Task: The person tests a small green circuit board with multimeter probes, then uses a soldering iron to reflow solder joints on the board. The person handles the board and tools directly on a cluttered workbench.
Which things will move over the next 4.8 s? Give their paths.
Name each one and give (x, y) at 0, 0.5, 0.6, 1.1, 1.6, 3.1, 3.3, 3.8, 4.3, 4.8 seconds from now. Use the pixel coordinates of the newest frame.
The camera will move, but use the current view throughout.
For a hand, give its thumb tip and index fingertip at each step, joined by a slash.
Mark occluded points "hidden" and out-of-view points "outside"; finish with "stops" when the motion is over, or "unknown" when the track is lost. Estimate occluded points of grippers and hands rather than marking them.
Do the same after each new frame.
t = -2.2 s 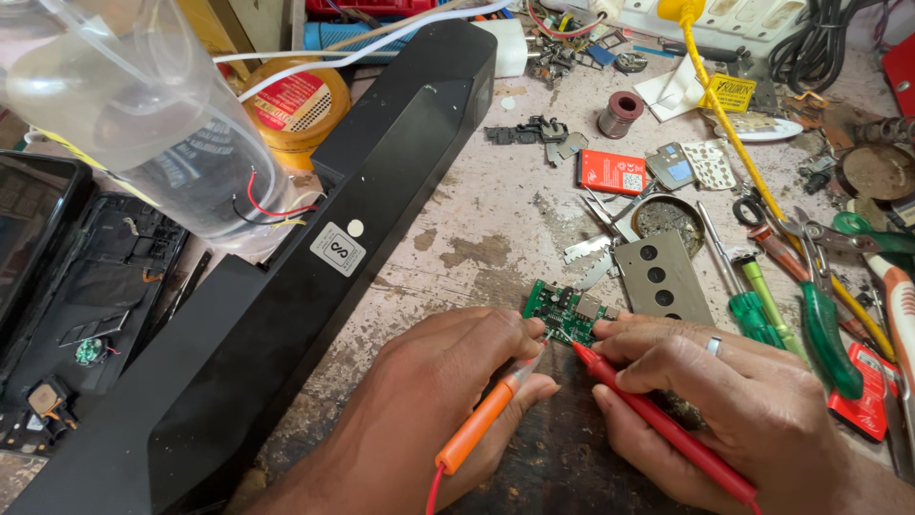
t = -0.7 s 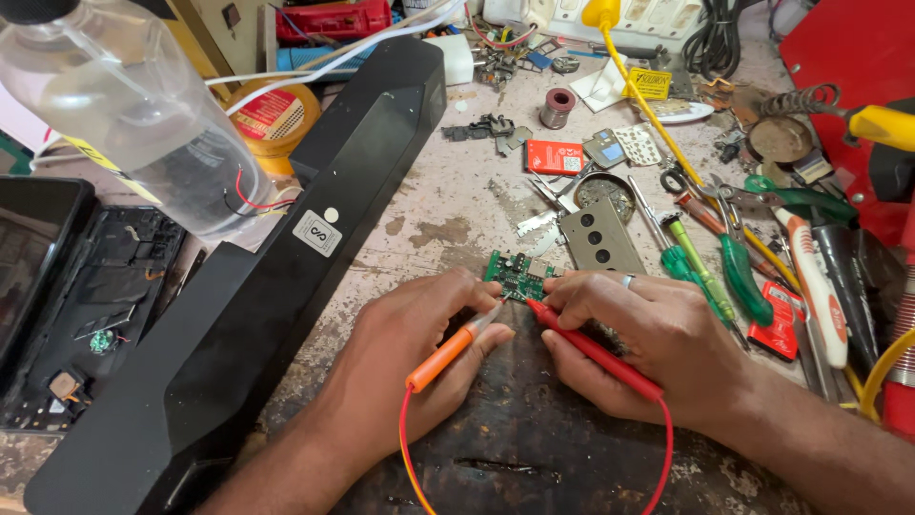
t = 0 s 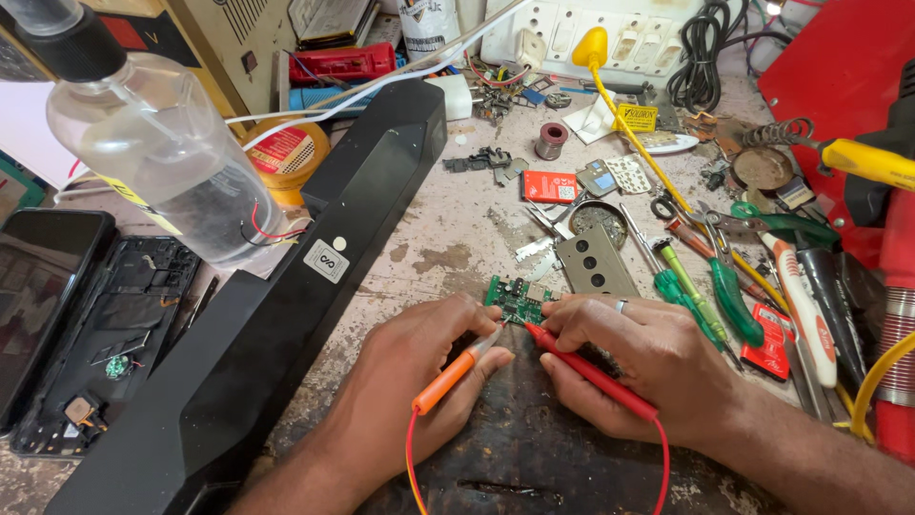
orange test probe: (455, 372) (455, 368) (455, 361) (449, 344) (458, 368) stops
red test probe: (589, 370) (592, 367) (592, 367) (593, 367) (599, 370) (576, 369) (576, 369) (600, 350) (598, 353) (587, 358)
left hand: (507, 359)/(484, 326) (507, 357)/(484, 324) (514, 361)/(482, 326) (510, 351)/(486, 308) (510, 354)/(483, 321) (498, 351)/(478, 331) (500, 350)/(481, 330) (502, 355)/(481, 325) (509, 354)/(488, 315) (502, 354)/(486, 319)
right hand: (552, 367)/(570, 340) (553, 363)/(570, 337) (554, 363)/(570, 337) (555, 361)/(571, 338) (559, 358)/(574, 342) (542, 365)/(554, 337) (542, 364)/(555, 336) (557, 333)/(576, 320) (558, 348)/(574, 330) (546, 352)/(565, 329)

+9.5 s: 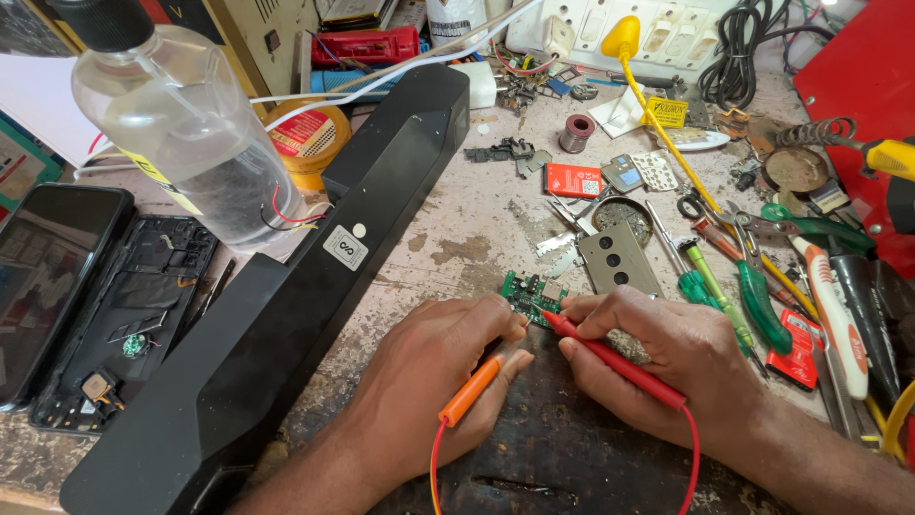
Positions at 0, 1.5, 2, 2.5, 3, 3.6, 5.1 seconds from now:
small green circuit board: (532, 296) (533, 295) (531, 293) (531, 292) (529, 292) (531, 294) (563, 274)
orange test probe: (476, 385) (476, 385) (476, 384) (479, 387) (478, 387) (479, 386) (727, 211)
red test probe: (613, 359) (613, 357) (610, 357) (613, 357) (613, 357) (612, 361) (680, 241)
left hand: (524, 363)/(506, 338) (530, 365)/(511, 328) (530, 362)/(511, 324) (528, 363)/(512, 335) (526, 365)/(510, 334) (523, 363)/(513, 333) (566, 310)/(570, 240)
right hand: (570, 353)/(587, 327) (571, 351)/(588, 329) (571, 352)/(588, 329) (573, 351)/(588, 328) (571, 351)/(589, 328) (574, 357)/(589, 331) (749, 218)/(726, 133)

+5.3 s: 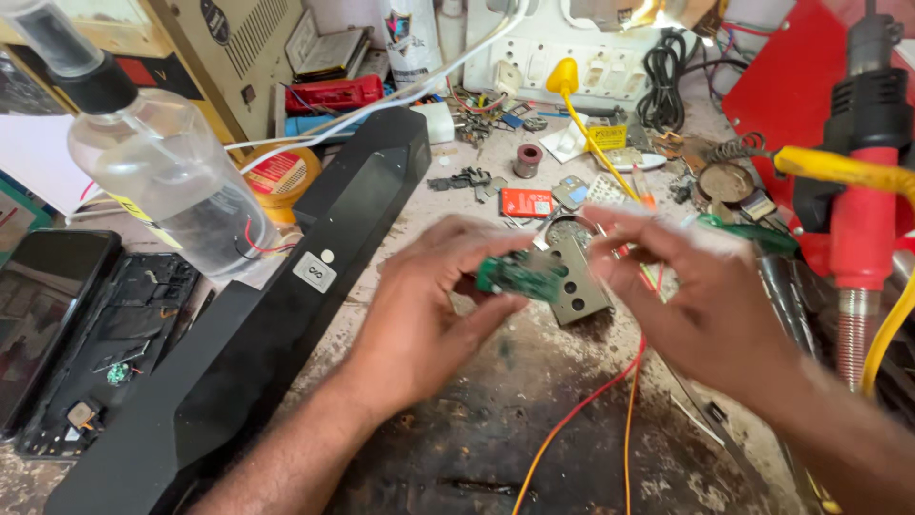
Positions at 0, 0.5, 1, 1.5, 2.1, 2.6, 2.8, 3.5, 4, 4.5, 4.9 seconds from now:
small green circuit board: (520, 276) (548, 251) (550, 264) (552, 273) (554, 274) (555, 276) (553, 279) (557, 272) (556, 275) (551, 285) (552, 288)
left hand: (517, 306)/(531, 239) (522, 268)/(531, 195) (517, 276)/(536, 208) (530, 290)/(546, 202) (531, 285)/(545, 201) (532, 289)/(545, 207) (533, 282)/(549, 210) (535, 296)/(541, 197) (537, 296)/(549, 205) (531, 292)/(551, 236) (536, 293)/(561, 248)
right hand: (624, 267)/(609, 202) (576, 309)/(583, 209) (569, 320)/(582, 215) (549, 331)/(586, 208) (555, 338)/(580, 234) (554, 338)/(582, 232) (554, 339)/(588, 235) (555, 334)/(584, 228) (555, 336)/(577, 230) (550, 344)/(575, 241) (556, 341)/(581, 255)

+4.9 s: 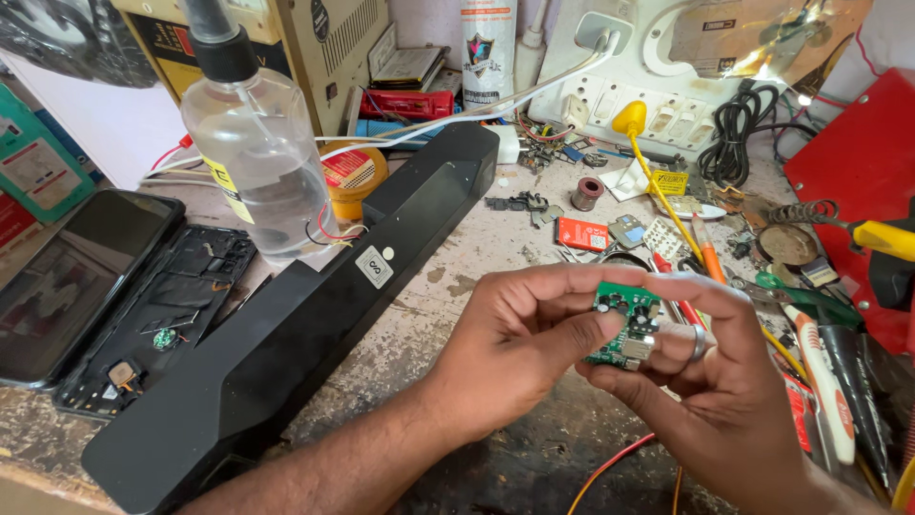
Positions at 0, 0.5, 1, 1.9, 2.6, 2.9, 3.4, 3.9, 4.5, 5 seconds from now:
small green circuit board: (623, 325) (604, 334) (587, 335) (519, 306) (539, 339) (540, 350) (567, 344) (551, 350) (579, 342) (601, 356)
left hand: (613, 327)/(645, 282) (595, 331)/(619, 302) (581, 328)/(604, 301) (512, 300)/(527, 266) (536, 336)/(555, 302) (544, 325)/(567, 302) (539, 341)/(581, 290) (527, 364)/(558, 320) (550, 352)/(579, 299) (563, 375)/(600, 314)
right hand: (613, 383)/(657, 295) (597, 389)/(624, 296) (583, 392)/(613, 296) outside (719, 431)/(710, 404) (543, 432)/(567, 314) (576, 408)/(595, 307) (558, 400)/(565, 307) (578, 407)/(623, 292) (591, 421)/(646, 308)

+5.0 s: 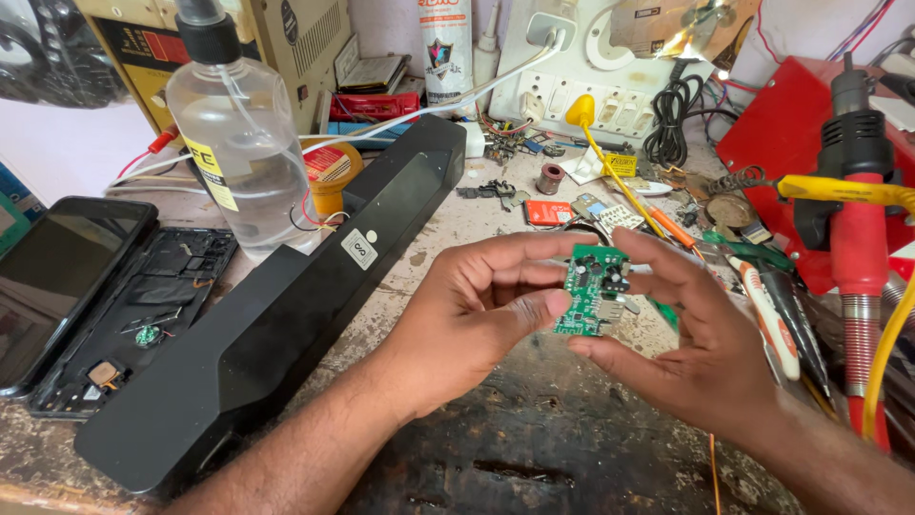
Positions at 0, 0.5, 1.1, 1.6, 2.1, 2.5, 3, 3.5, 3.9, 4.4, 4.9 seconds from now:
small green circuit board: (592, 290) (601, 295) (589, 320) (584, 302) (598, 281) (590, 289) (617, 270) stops
left hand: (561, 307)/(587, 248) (566, 309)/(596, 259) (551, 305)/(546, 308) (533, 303)/(529, 287) (533, 279)/(544, 269) (540, 260)/(548, 256) (555, 316)/(582, 225) stops
right hand: (588, 358)/(625, 245) (597, 350)/(640, 249) (611, 366)/(593, 270) (616, 352)/(603, 269) (635, 329)/(624, 255) (630, 350)/(639, 245) (629, 345)/(660, 216) (631, 346)/(674, 215) (635, 346)/(677, 215) (632, 343)/(674, 220) (629, 346)/(671, 224)

